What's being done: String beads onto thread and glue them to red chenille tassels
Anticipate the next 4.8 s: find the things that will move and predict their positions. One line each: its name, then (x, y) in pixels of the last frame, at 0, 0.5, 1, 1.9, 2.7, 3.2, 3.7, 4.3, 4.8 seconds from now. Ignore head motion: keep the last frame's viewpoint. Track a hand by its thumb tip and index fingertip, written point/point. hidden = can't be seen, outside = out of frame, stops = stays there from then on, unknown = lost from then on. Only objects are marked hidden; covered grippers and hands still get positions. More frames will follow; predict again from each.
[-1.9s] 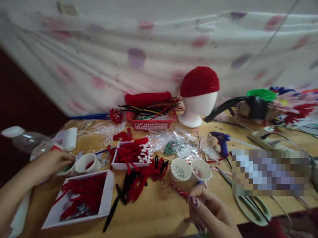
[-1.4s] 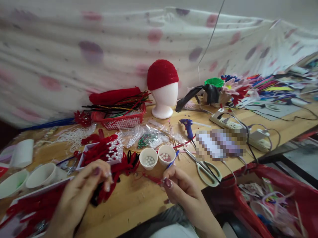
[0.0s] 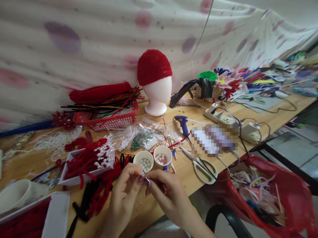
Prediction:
left hand: (143, 176)/(143, 179) (141, 175)/(143, 177) (131, 172)/(135, 181) (136, 174)/(138, 173) (139, 179)/(138, 177) (140, 183)/(141, 183) (139, 186)/(140, 186) (138, 186)/(137, 183) (140, 185)/(139, 180)
right hand: (146, 182)/(139, 184) (146, 184)/(139, 187) (144, 188)/(137, 190) (143, 185)/(139, 194) (145, 187)/(145, 198) (143, 187)/(146, 197) (139, 189)/(147, 194) (143, 187)/(143, 197) (146, 191)/(141, 194)

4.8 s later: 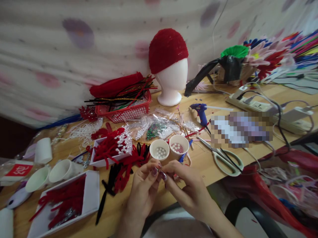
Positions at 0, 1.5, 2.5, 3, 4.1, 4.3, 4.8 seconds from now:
red tassel with beaded thread: hidden hidden hidden hidden (189, 207) (176, 188) (170, 177)
left hand: (158, 170)/(156, 166) (162, 174)/(159, 176) (162, 174)/(160, 180) (149, 163)/(147, 168) (144, 152)/(144, 154) (139, 153)/(139, 154) (136, 168)/(135, 169)
right hand: (164, 176)/(160, 179) (167, 180)/(160, 180) (167, 176)/(166, 180) (164, 185)/(167, 185) (170, 192)/(166, 174) (168, 193)/(165, 179) (194, 174)/(193, 172)

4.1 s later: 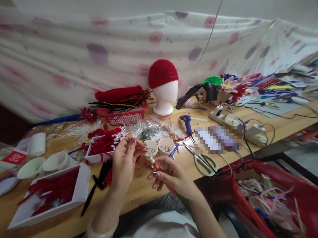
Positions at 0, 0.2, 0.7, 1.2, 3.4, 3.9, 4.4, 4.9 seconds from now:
red tassel with beaded thread: (166, 182) (159, 171) (156, 169) (146, 171) hidden hidden hidden (187, 171)
left hand: (138, 138)/(137, 143) (134, 139)/(133, 143) (129, 158)/(127, 162) (137, 172)/(138, 177) (119, 158)/(117, 164) (135, 128)/(144, 126) (143, 119)/(151, 121) (148, 118)/(153, 115)
right hand: (154, 173)/(152, 164) (153, 176)/(152, 171) (176, 167)/(175, 167) (145, 177)/(138, 167) unknown

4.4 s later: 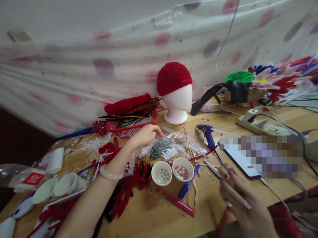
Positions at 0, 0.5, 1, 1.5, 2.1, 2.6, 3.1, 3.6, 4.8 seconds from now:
red tassel with beaded thread: hidden (216, 215) (219, 222) (221, 227) (224, 229) (226, 230) (223, 221) (221, 215) outside
left hand: (151, 134)/(162, 136) (158, 134)/(163, 129) (159, 141)/(162, 138) (162, 147)/(173, 151) (166, 154)/(168, 154) (164, 150)/(167, 153) (167, 152)/(165, 149) (167, 151)/(165, 150) (134, 179)/(134, 179)

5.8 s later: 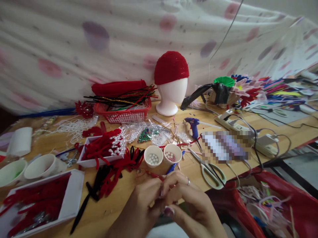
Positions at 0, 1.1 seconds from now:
left hand: (176, 196)/(178, 203) (141, 173)/(141, 178)
right hand: (166, 209)/(165, 220) (157, 187)/(156, 197)

